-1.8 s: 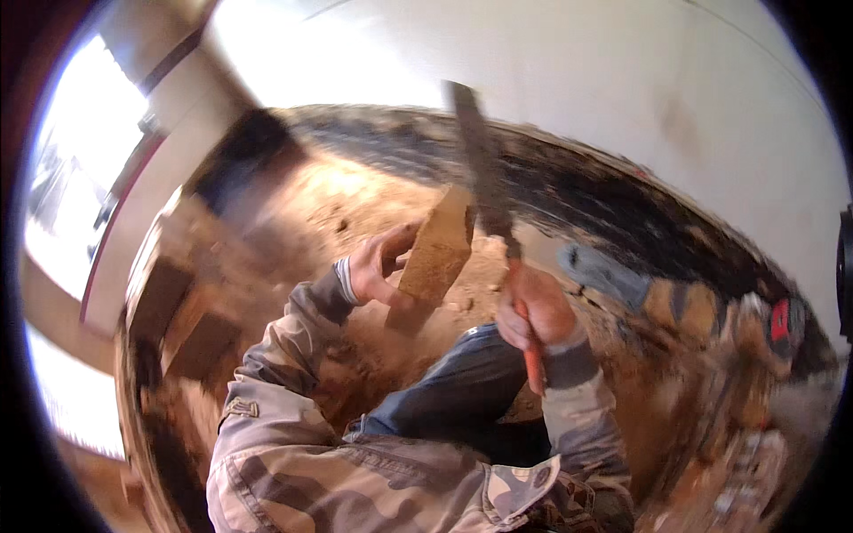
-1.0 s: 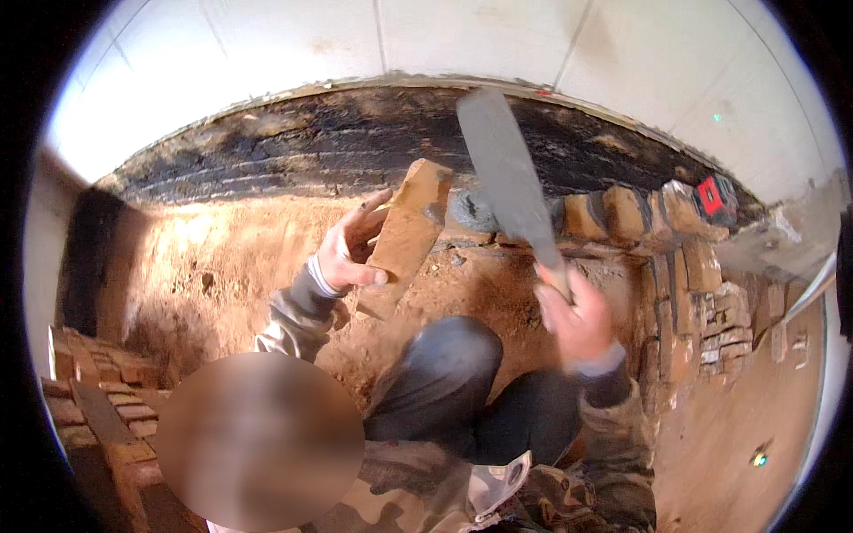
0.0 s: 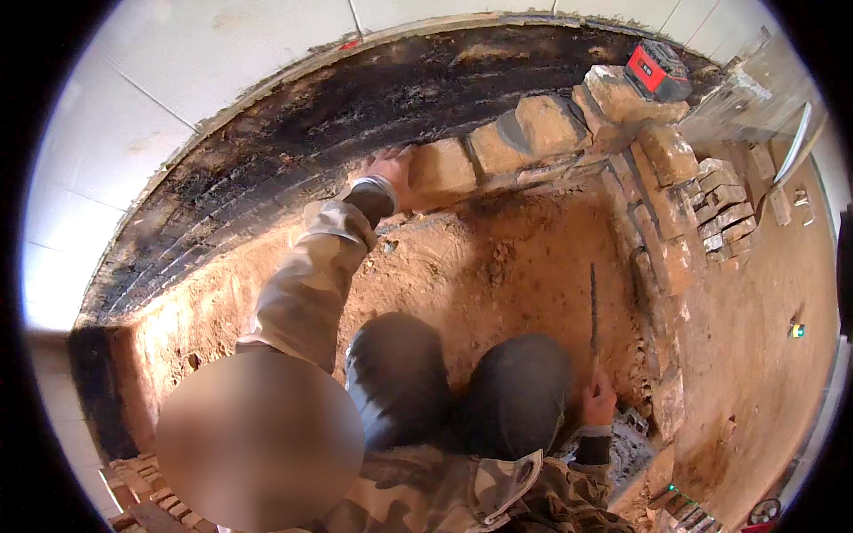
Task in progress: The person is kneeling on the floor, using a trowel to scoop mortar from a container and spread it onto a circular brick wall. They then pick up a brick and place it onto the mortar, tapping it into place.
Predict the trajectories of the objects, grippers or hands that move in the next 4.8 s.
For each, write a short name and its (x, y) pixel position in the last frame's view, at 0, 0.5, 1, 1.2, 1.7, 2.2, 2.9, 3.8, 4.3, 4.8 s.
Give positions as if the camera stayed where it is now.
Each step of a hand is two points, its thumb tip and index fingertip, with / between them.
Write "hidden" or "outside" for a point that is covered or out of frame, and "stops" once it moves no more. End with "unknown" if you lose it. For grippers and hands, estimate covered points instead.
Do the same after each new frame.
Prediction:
trowel with orange handle: (594, 340) (543, 307) (476, 259) (442, 250) (582, 254) (582, 511) (528, 489) (599, 389) (531, 154) (519, 175)
tan clay brick: (429, 173) (424, 172) (417, 172) (420, 172) (424, 169) (408, 179) stops
left hand: (429, 202)/(408, 144) (397, 207)/(379, 172) (395, 200)/(375, 171) (397, 201)/(377, 172) (387, 199)/(372, 172) (488, 323)/(512, 291) (477, 329)/(495, 303) (477, 379)/(486, 338) (481, 365)/(483, 325) (482, 366)/(488, 321)
right hand: (585, 384)/(598, 365) (556, 353)/(560, 330) (516, 293)/(515, 272) (483, 272)/(480, 252) (590, 298)/(600, 286) (565, 523)/(564, 528) (515, 502)/(508, 509) (596, 419)/(593, 426) (559, 170)/(571, 159) (542, 213)/(559, 214)

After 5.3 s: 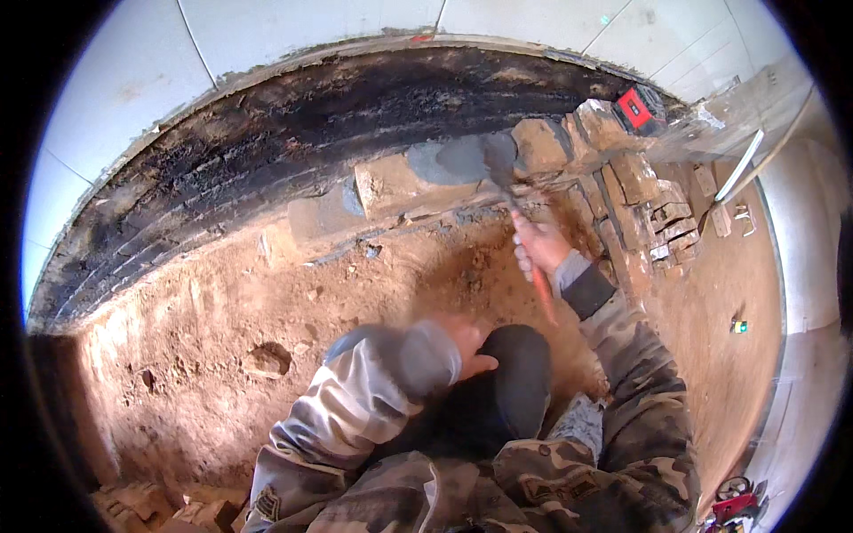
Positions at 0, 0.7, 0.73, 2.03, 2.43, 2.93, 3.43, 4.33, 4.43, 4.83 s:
trowel with orange handle: (513, 200) (495, 201) (502, 199) (439, 203) (499, 219) (523, 226) (435, 231) (445, 262) (449, 256) (275, 271)
reddish-tan clay brick: hidden hidden hidden hidden hidden hidden outside outside outside (198, 454)
left hand: (483, 363)/(483, 326) (485, 360)/(472, 333) (483, 360)/(472, 332) (494, 364)/(492, 328) (489, 369)/(488, 333) (471, 318)/(466, 305) unknown
right hand: (512, 216)/(517, 241) (517, 214)/(510, 235) (524, 211)/(516, 232) (458, 232)/(456, 235) (499, 250)/(496, 261) (540, 261)/(538, 270) (477, 255)/(485, 262) (447, 271)/(447, 271) (462, 269)/(461, 269) (408, 315)/(370, 270)

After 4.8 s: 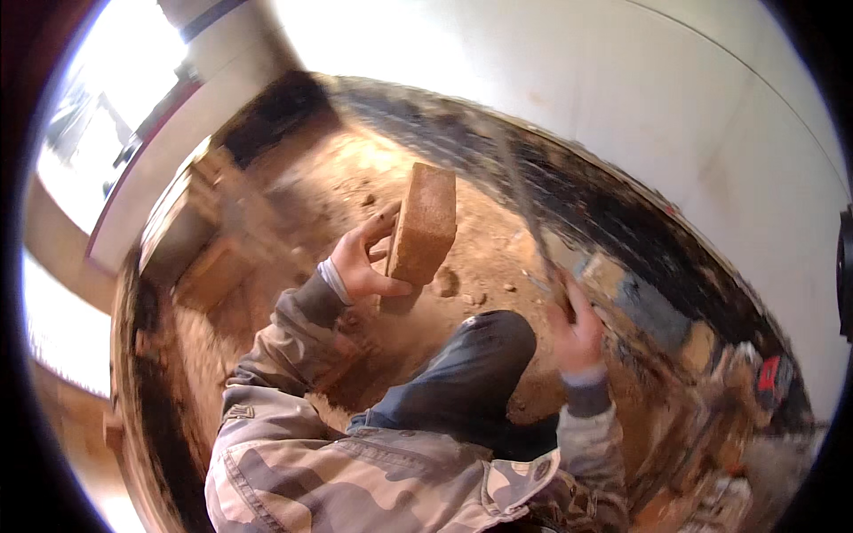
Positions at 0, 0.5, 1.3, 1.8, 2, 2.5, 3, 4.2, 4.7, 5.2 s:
trowel with orange handle: (533, 233) (613, 310) (641, 438) (634, 429) (634, 425) (674, 382) (661, 376) outside (441, 529) (443, 524)
reddish-tan clay brick: (420, 233) (532, 231) (652, 306) (660, 314) (653, 304) (658, 310) (657, 305) stops
left hand: (404, 294)/(399, 211) (510, 271)/(537, 229) (630, 318)/(661, 287) (639, 325)/(665, 297) (617, 305)/(633, 272) (627, 306)/(638, 277) (625, 308)/(636, 279) (549, 386)/(573, 385) (545, 388)/(568, 383) (544, 390)/(563, 384)
right hand: (551, 305)/(559, 274) (603, 353)/(610, 339) (621, 449)/(603, 440) (617, 443)/(599, 437) (620, 440)/(600, 434) (667, 398)/(644, 402) (657, 389)/(634, 397) outside (436, 526)/(425, 523) (439, 530)/(427, 519)

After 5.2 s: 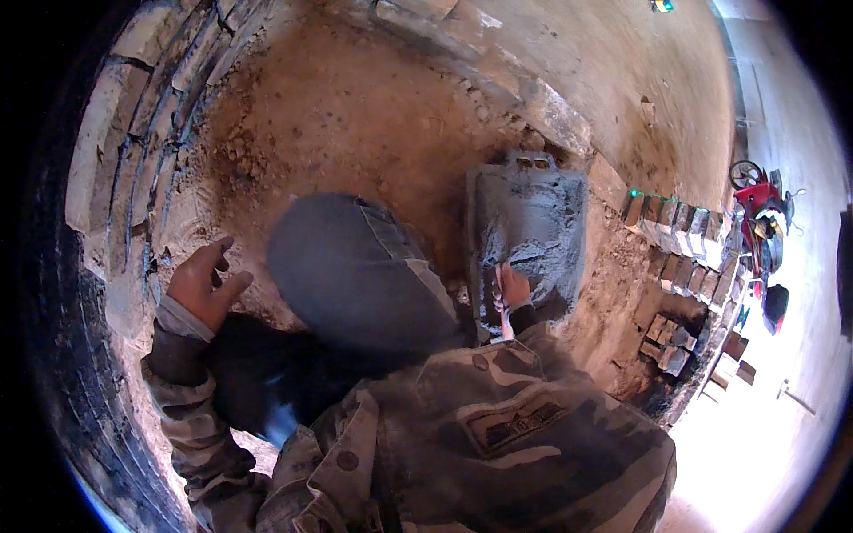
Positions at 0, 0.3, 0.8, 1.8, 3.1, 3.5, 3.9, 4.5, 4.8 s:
trowel with orange handle: (497, 260) (503, 259) (456, 145) outside outside (202, 31) (196, 133) (202, 163) (151, 161)
left hand: (242, 278)/(227, 241) (243, 280)/(229, 243) (283, 302)/(262, 255) (270, 325)/(235, 283) (276, 319)/(244, 273) (277, 316)/(242, 277) (271, 321)/(237, 281) (207, 361)/(180, 337) (263, 519)/(255, 517)
right hand: (507, 263)/(496, 282) (512, 262)/(499, 280) (472, 169)/(481, 179) outside outside (219, 50)/(232, 66) (219, 131)/(240, 118) (247, 160)/(257, 150) (183, 156)/(193, 143)

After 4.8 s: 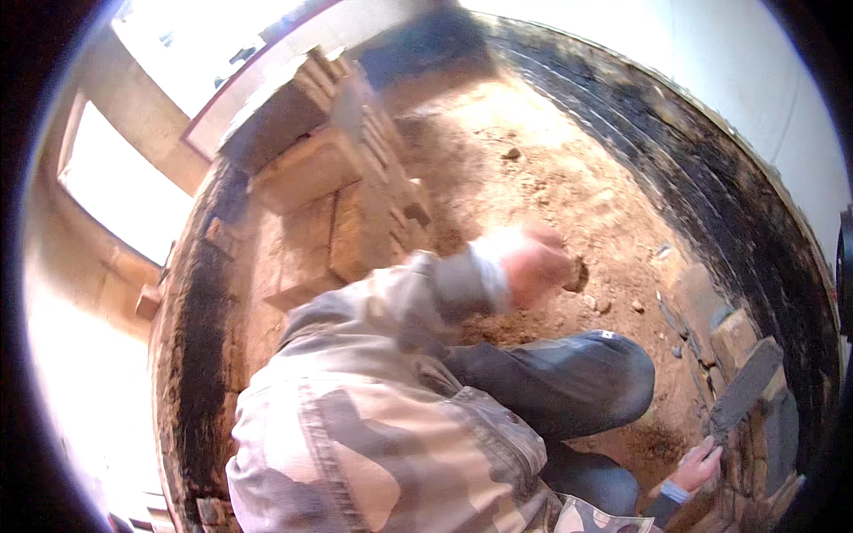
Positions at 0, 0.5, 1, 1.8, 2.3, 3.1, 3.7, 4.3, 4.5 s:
trowel with orange handle: (729, 410) (687, 350) (690, 356) outside outside outside (763, 510) outside outside
brown clay brick: (304, 171) (299, 170) (306, 222) (788, 406) (787, 452) (792, 448) (793, 437) stops
left hand: (551, 288)/(559, 282) (330, 186)/(293, 149) (302, 241)/(313, 181) (763, 408)/(805, 368) (773, 455)/(805, 428) (782, 448)/(800, 441) (777, 413)/(800, 391) (778, 401)/(795, 380) (745, 431)/(766, 427)
right hand: (710, 436)/(707, 440) (683, 383)/(686, 387) (681, 391)/(681, 393) outside outside outside (762, 512)/(751, 504) outside outside

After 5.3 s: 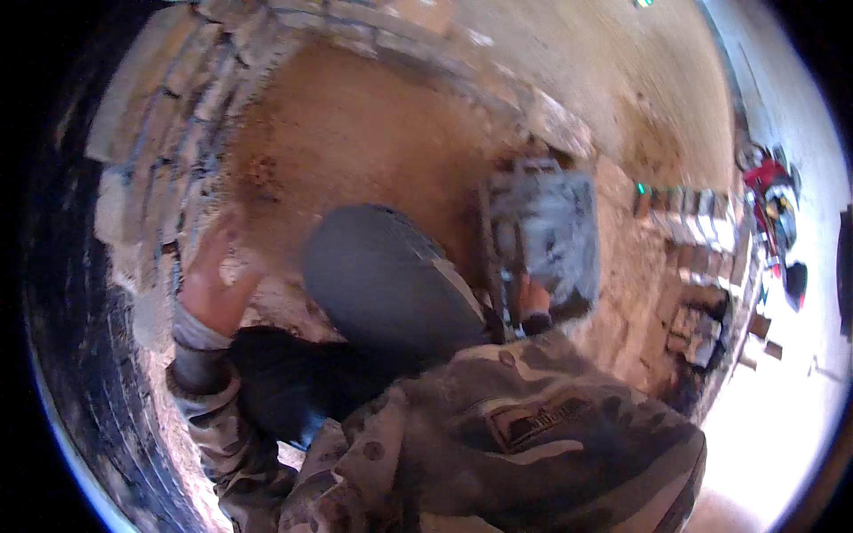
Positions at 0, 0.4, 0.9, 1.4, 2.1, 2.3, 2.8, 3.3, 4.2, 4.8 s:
trowel with orange handle: (520, 260) (527, 249) (474, 185) (350, 137) (222, 224) (196, 305) (163, 374) (196, 412) (201, 366) (194, 366)
left hand: (256, 264)/(236, 219) (312, 296)/(284, 239) (326, 324)/(285, 281) (316, 328)/(278, 291) (367, 351)/(328, 310) (301, 372)/(254, 345) (231, 455)/(191, 429) (235, 470)/(199, 455) (232, 450)/(200, 433) outside
right hand: (524, 291)/(527, 282) (522, 271)/(524, 271) (489, 209)/(496, 220) (381, 160)/(393, 158) (232, 212)/(258, 210) (195, 290)/(215, 286) (168, 367)/(165, 359) (203, 412)/(207, 410) (215, 365)/(221, 364) (207, 339)/(213, 335)

